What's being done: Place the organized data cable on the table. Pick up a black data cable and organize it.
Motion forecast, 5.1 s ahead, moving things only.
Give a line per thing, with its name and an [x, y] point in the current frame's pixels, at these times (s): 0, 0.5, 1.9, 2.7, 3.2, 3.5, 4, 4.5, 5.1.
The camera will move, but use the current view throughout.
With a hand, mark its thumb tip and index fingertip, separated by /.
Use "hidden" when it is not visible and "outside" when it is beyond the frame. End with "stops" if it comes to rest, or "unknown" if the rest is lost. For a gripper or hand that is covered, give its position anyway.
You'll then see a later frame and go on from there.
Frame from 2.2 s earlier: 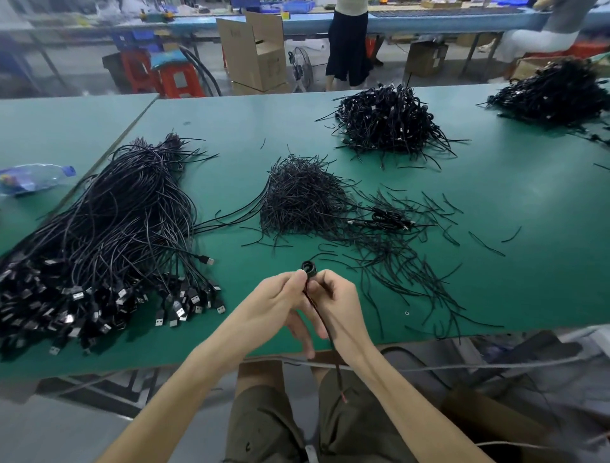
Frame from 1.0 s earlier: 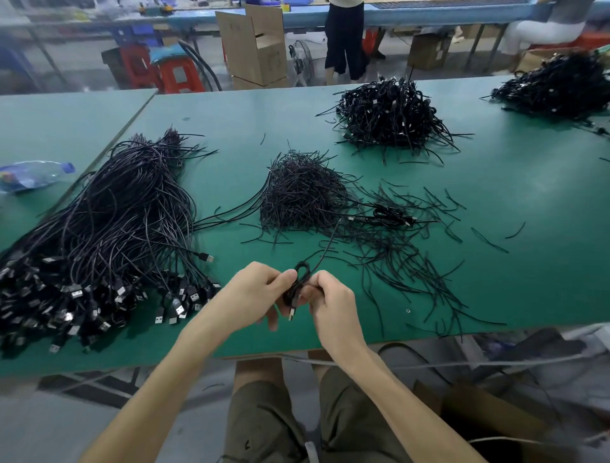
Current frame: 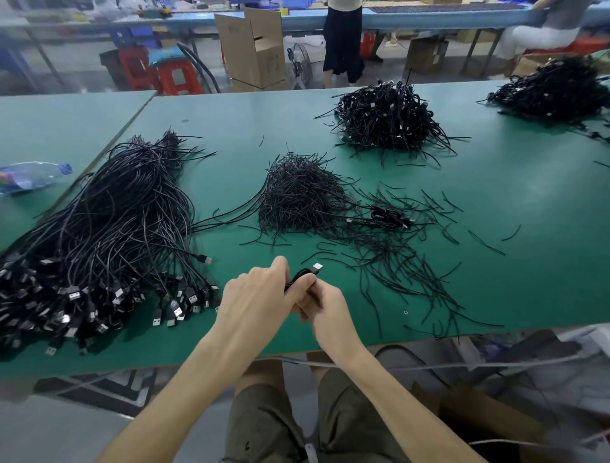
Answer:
black USB data cable: [301, 277] [295, 303] [391, 217] [392, 217] [392, 217] [392, 217] hidden hidden hidden
black USB data cable: [198, 257] [198, 257] [216, 252] [285, 251] [289, 266] [291, 309] [314, 259] [285, 249] [274, 270]
left hand: [311, 272]/[278, 286] [296, 267]/[289, 259] [205, 251]/[217, 251] [289, 245]/[298, 262] [302, 265]/[299, 305] [367, 329]/[356, 363] [330, 303]/[310, 329] [285, 248]/[305, 238] [250, 229]/[253, 254]
right hand: [303, 292]/[293, 302] [309, 295]/[305, 302] [394, 215]/[407, 204] [297, 285]/[287, 298] [305, 293]/[297, 300] [286, 297]/[273, 296] [348, 234]/[342, 250] [299, 249]/[305, 276] [309, 284]/[329, 303]

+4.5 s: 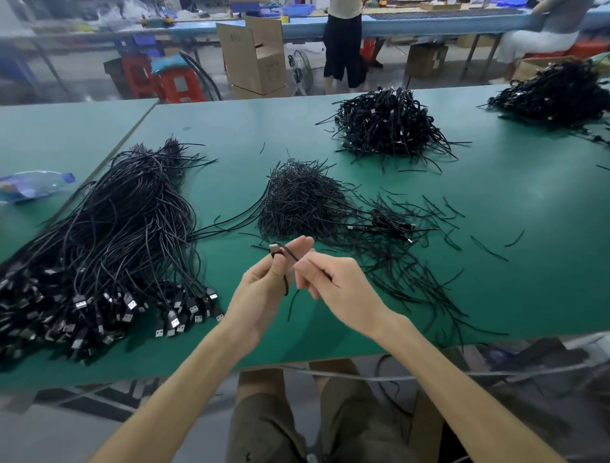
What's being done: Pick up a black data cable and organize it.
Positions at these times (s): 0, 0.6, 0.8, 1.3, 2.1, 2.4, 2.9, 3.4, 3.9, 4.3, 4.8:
black USB data cable: [285, 260] [274, 280] [291, 285] [267, 276] [281, 287] [274, 276] [288, 278] [288, 295] [291, 307] [289, 320] [254, 277]
left hand: [286, 257]/[305, 247] [250, 239]/[253, 264] [303, 295]/[290, 323] [251, 251]/[270, 246] [274, 266]/[298, 265] [257, 255]/[263, 258] [294, 275]/[300, 292] [290, 302]/[298, 303] [292, 309]/[281, 297] [285, 326]/[276, 335] [248, 280]/[253, 300]
right hand: [300, 259]/[305, 286] [310, 293]/[330, 312] [310, 265]/[331, 282] [289, 284]/[296, 293] [292, 284]/[289, 302] [298, 293]/[296, 312] [292, 305]/[284, 263] [294, 311]/[294, 273] [305, 314]/[307, 319] [311, 326]/[296, 325] [345, 290]/[369, 278]

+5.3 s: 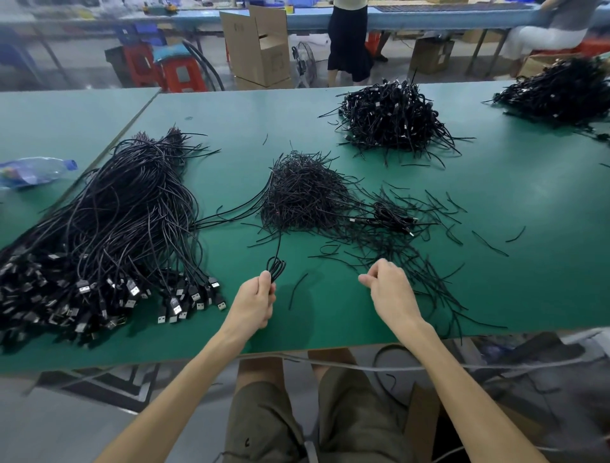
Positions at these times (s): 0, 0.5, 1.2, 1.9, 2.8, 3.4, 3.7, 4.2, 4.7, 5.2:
black USB data cable: [274, 269] [285, 273] [288, 273] [297, 272] [291, 270] [292, 283] [292, 285] [298, 284] [299, 285] [307, 271]
black twist tie: hidden [357, 264] [328, 261] [296, 285] [294, 285] [295, 288] [296, 289] [295, 294] [304, 283] [299, 283]
left hand: [267, 272]/[271, 292] [278, 275]/[282, 296] [280, 274]/[287, 296] [289, 270]/[287, 298] [283, 268]/[279, 296] [292, 271]/[279, 305] [289, 273]/[279, 307] [287, 275]/[281, 307] [284, 273]/[299, 270] [305, 280]/[312, 265]
right hand: [362, 274]/[369, 282] [352, 265]/[354, 268] [329, 266]/[329, 264] [296, 285]/[298, 283] [297, 286]/[298, 287] [297, 290]/[299, 289] [299, 290]/[304, 294] [295, 296]/[306, 305] [311, 284]/[318, 293] [307, 278]/[305, 277]

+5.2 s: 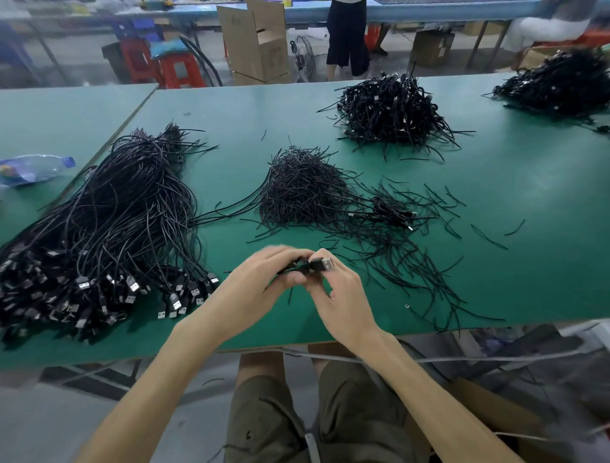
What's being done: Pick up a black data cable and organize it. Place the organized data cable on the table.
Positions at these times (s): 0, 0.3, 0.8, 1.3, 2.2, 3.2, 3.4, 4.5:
black USB data cable: [305, 265] [301, 254] [284, 279] [279, 280] [297, 280] [285, 291] [285, 288] [399, 212]
black twist tie: [297, 278] [294, 277] [287, 277] [284, 278] hidden hidden hidden hidden
left hand: [304, 275]/[310, 260] [296, 251]/[298, 268] [269, 275]/[297, 260] [275, 292]/[292, 252] [284, 284]/[298, 254] [290, 268]/[266, 301] [292, 265]/[274, 293] [219, 284]/[216, 269]
right hand: [306, 273]/[303, 272] [300, 269]/[309, 280] [309, 272]/[308, 284] [298, 273]/[303, 284] [313, 281]/[312, 285] [300, 283]/[302, 292] [293, 291]/[303, 276] [406, 213]/[414, 206]

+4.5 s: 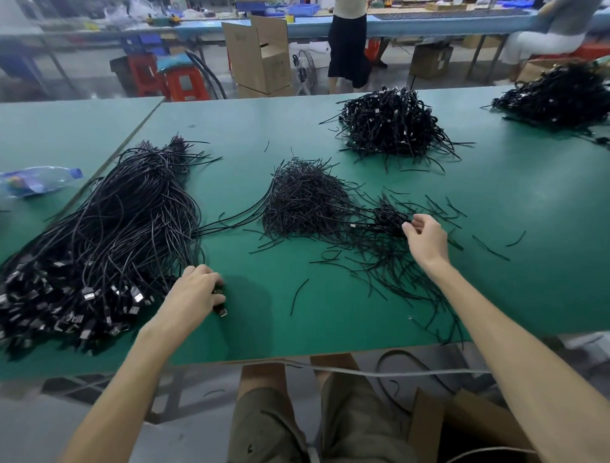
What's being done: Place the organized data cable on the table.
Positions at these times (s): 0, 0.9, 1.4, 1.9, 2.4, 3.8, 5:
black USB data cable: [213, 284] [247, 278] [309, 285] [306, 278] [315, 298] [311, 271] [298, 279]
left hand: [222, 293]/[220, 278] [255, 298]/[282, 293] [331, 295]/[336, 276] [309, 259]/[321, 285] [309, 270]/[327, 290] [307, 276]/[323, 273] [298, 287]/[309, 284]
right hand: [407, 223]/[415, 217] [296, 284]/[284, 261] [320, 281]/[308, 283] [309, 291]/[298, 269] [346, 291]/[324, 292] [320, 269]/[309, 276] [305, 279]/[307, 288]

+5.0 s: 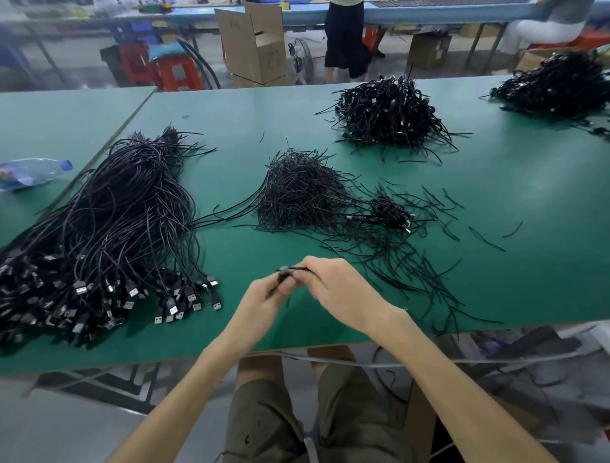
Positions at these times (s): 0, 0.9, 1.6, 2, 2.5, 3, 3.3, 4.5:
black USB data cable: [294, 271] [288, 276] [272, 267] [284, 273] [288, 281] stops
left hand: [293, 279]/[305, 276] [294, 287]/[309, 281] [251, 252]/[262, 263] [280, 263]/[293, 276] [290, 276]/[296, 291] [284, 281]/[296, 294] [283, 280]/[298, 293] [289, 288]/[273, 280]
right hand: [300, 271]/[303, 280] [303, 260]/[308, 269] [285, 287]/[291, 296] [283, 294]/[278, 268] [281, 297]/[282, 282] [283, 301]/[278, 284] [281, 305]/[275, 283] [287, 297]/[304, 303]

